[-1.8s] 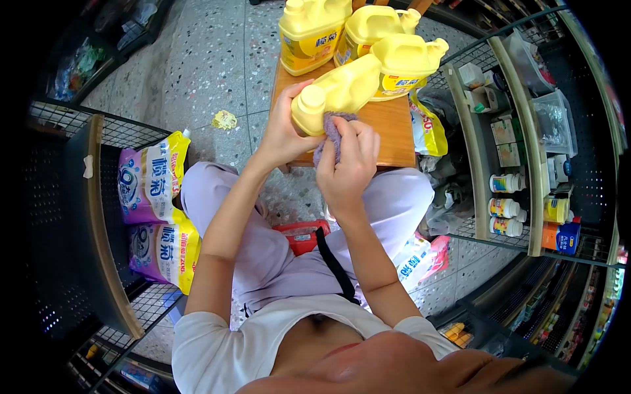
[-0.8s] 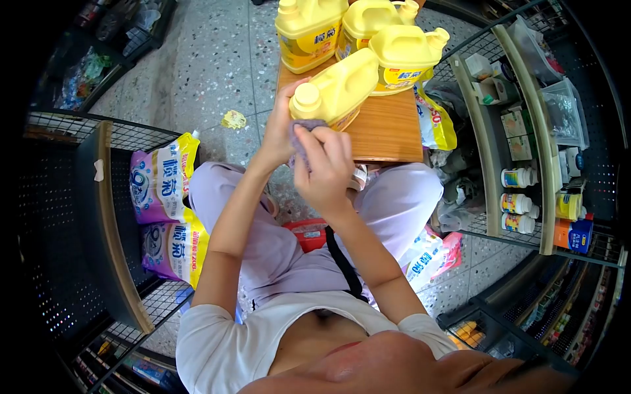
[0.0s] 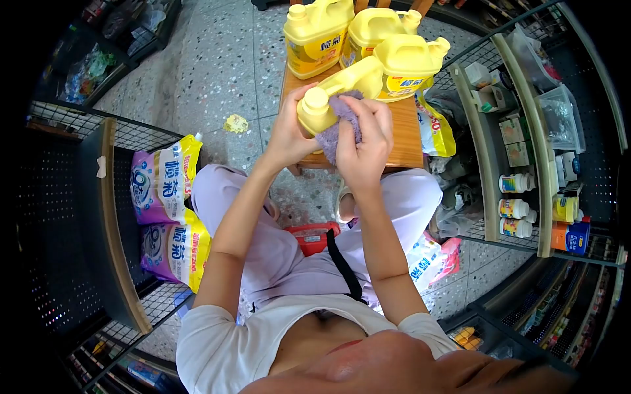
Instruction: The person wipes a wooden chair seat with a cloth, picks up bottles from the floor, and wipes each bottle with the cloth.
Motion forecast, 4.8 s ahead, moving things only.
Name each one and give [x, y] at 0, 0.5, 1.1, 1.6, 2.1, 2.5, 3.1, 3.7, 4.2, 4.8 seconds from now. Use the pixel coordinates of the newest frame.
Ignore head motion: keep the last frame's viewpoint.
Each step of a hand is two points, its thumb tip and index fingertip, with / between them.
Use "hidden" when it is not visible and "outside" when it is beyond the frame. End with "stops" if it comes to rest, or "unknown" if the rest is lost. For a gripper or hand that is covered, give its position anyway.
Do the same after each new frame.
yellow detergent jug: [340, 91] [340, 90] [334, 97] [331, 97] [330, 96] [329, 98] [323, 103] [336, 95] [334, 97] [332, 99]
purple cloth: [337, 124] [329, 122] [360, 116] [353, 94] [348, 97] [342, 105] [348, 78] [335, 121] [355, 119] [356, 116]
left hand: [336, 134]/[313, 87] [335, 131]/[313, 85] [320, 130]/[313, 80] [321, 132]/[315, 81] [321, 130]/[315, 78] [318, 130]/[313, 79] [318, 131]/[314, 81] [318, 130]/[310, 78] [331, 130]/[307, 79] [321, 128]/[308, 80]
right hand: [346, 122]/[346, 100] [336, 128]/[334, 106] [361, 128]/[363, 105] [355, 104]/[353, 81] [343, 114]/[337, 90] [344, 123]/[337, 103] [340, 105]/[334, 77] [334, 136]/[327, 114] [354, 130]/[358, 109] [354, 125]/[359, 104]

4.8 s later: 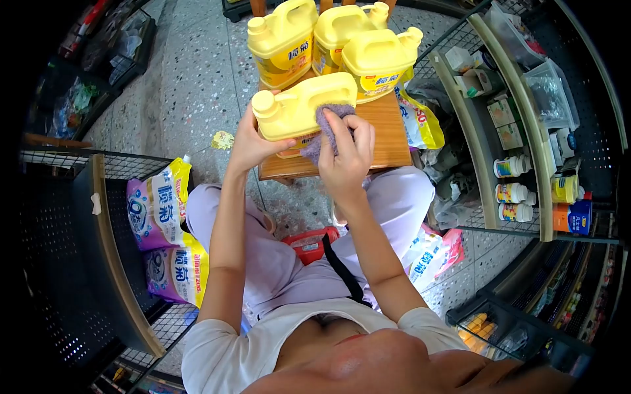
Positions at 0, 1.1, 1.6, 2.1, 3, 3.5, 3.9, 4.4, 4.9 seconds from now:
purple cloth: [327, 126] [311, 126] [328, 104] [347, 103] [354, 102] [334, 131] [336, 128] [334, 119] [337, 148]
right hand: [328, 135]/[328, 114] [316, 124]/[317, 102] [325, 123]/[323, 103] [341, 119]/[342, 101] [350, 113]/[346, 95] [341, 119]/[343, 100] [339, 129]/[339, 110] [342, 115]/[341, 93] [344, 126]/[346, 110]

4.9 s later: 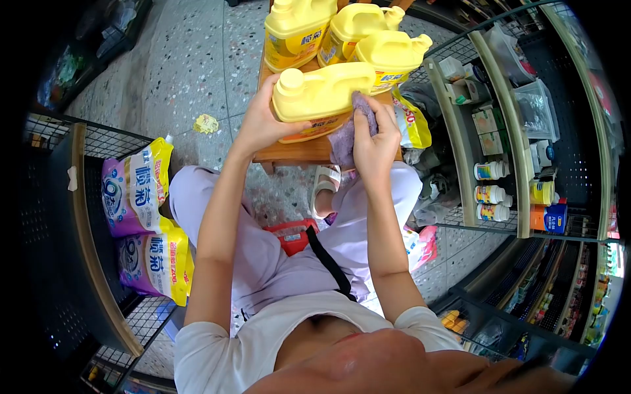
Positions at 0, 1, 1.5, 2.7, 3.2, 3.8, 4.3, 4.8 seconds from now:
purple cloth: [350, 132] [368, 81] [361, 113] [300, 136] [312, 165] [321, 171] [297, 176] [325, 178]
left hand: [310, 122]/[293, 77] [310, 126]/[292, 76] [310, 126]/[291, 76] [301, 129]/[289, 72] [266, 125]/[260, 88] [304, 160]/[303, 147] [296, 150]/[299, 153] [323, 168]/[321, 140]
right hand: [360, 112]/[364, 97] [370, 87]/[379, 66] [374, 101]/[378, 91] [301, 140]/[309, 124] [322, 151]/[319, 131] [338, 153]/[328, 134] [334, 169]/[337, 145] [350, 171]/[331, 156]

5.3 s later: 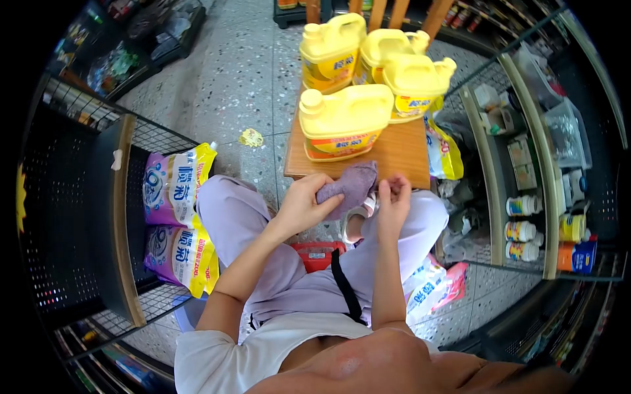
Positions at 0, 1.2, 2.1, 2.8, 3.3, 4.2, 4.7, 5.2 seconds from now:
purple cloth: [349, 188] [336, 189] [394, 155] [389, 160] stops
left hand: [339, 198]/[333, 186] [339, 199]/[335, 164] [316, 147]/[306, 104] [322, 151]/[313, 117] stops
right hand: [374, 185]/[387, 172] [345, 197]/[343, 181] [409, 146]/[401, 125] [403, 151]/[395, 131] stops

